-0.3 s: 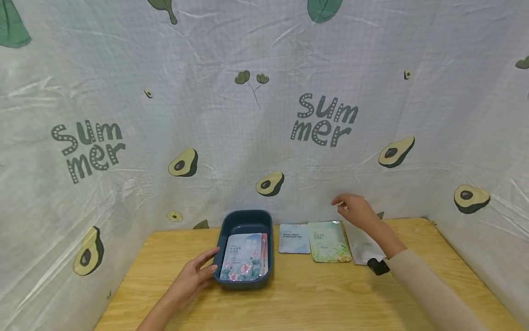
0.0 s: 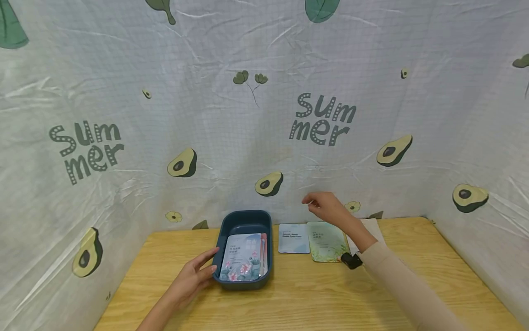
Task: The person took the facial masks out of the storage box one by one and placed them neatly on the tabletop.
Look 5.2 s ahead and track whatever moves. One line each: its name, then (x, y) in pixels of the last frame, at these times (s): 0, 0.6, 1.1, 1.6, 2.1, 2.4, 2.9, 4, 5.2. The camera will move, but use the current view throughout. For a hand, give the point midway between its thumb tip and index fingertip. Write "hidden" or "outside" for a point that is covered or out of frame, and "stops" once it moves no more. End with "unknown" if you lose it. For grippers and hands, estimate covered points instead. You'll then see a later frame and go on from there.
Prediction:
blue floral facial mask packet: (242, 257) (242, 257) (242, 257) (242, 257) (241, 258) (241, 258) (242, 256) (239, 242) (240, 238)
right hand: (302, 204) (252, 209) (231, 216) (228, 228) (229, 236) (231, 237) (236, 237) (240, 226) (235, 227)

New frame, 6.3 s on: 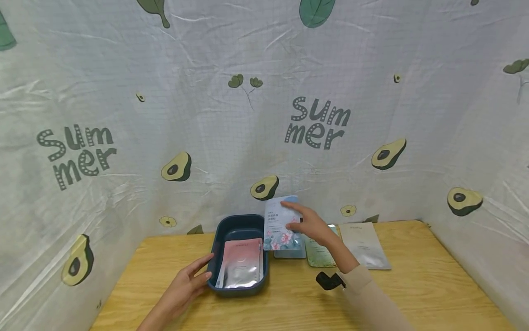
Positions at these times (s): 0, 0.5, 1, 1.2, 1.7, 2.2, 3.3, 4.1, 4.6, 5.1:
blue floral facial mask packet: (281, 223) (293, 226) (308, 239) (313, 246) (314, 269) (300, 284) (287, 288) stops
right hand: (280, 214) (292, 216) (305, 229) (309, 236) (310, 257) (296, 270) (286, 279) stops

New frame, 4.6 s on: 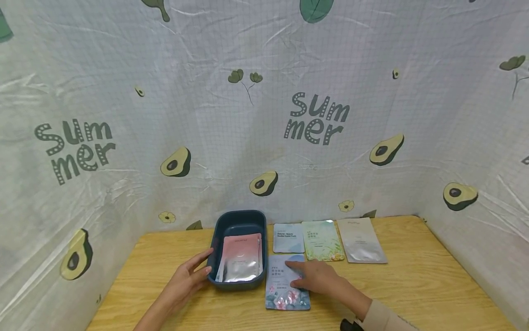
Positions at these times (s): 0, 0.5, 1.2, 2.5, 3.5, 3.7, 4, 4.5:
pink and silver facial mask packet: (242, 257) (242, 257) (242, 257) (240, 258) (238, 251) (237, 244) stops
right hand: (284, 275) (284, 275) (249, 227) (228, 238) (228, 228) (234, 224) (237, 226) (233, 226)

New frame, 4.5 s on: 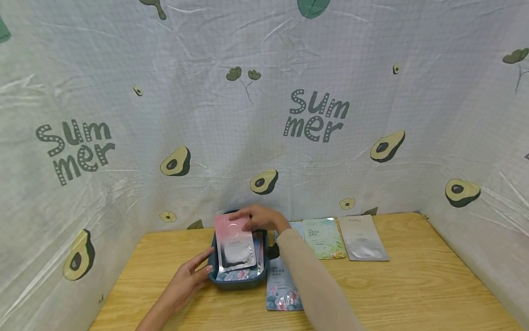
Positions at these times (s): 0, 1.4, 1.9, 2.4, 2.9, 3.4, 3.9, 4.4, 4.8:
pink and silver facial mask packet: (235, 242) (232, 226) (242, 223) (258, 217) (280, 222) (307, 231) (333, 245) (347, 274) (342, 291)
right hand: (233, 225) (233, 221) (243, 219) (259, 215) (282, 219) (310, 229) (335, 243) (348, 268) (341, 284)

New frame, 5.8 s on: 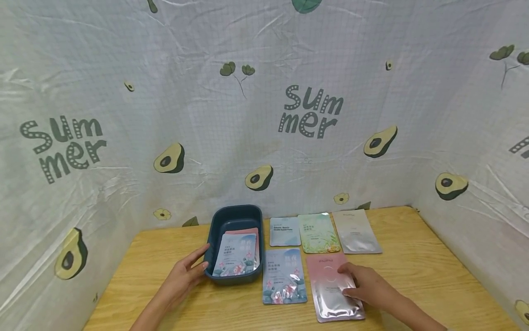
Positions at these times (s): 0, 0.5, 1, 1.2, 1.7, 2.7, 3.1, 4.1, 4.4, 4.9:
pink and silver facial mask packet: (335, 286) (333, 285) (334, 286) (334, 287) (330, 276) stops
right hand: (336, 284) (336, 284) (336, 283) (336, 279) (320, 257) (259, 227) (229, 221) (225, 234) (229, 237) (231, 234)

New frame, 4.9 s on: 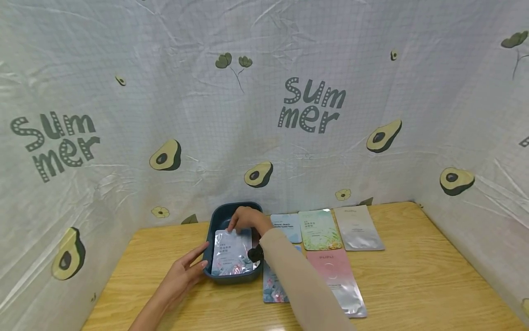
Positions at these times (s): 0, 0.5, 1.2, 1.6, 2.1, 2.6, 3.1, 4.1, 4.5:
blue floral facial mask packet: (232, 252) (232, 252) (232, 233) (232, 232) (231, 230) (236, 220) (251, 211) (314, 220) (342, 232)
right hand: (231, 232) (229, 232) (229, 216) (227, 219) (227, 218) (233, 208) (250, 199) (312, 206) (340, 217)

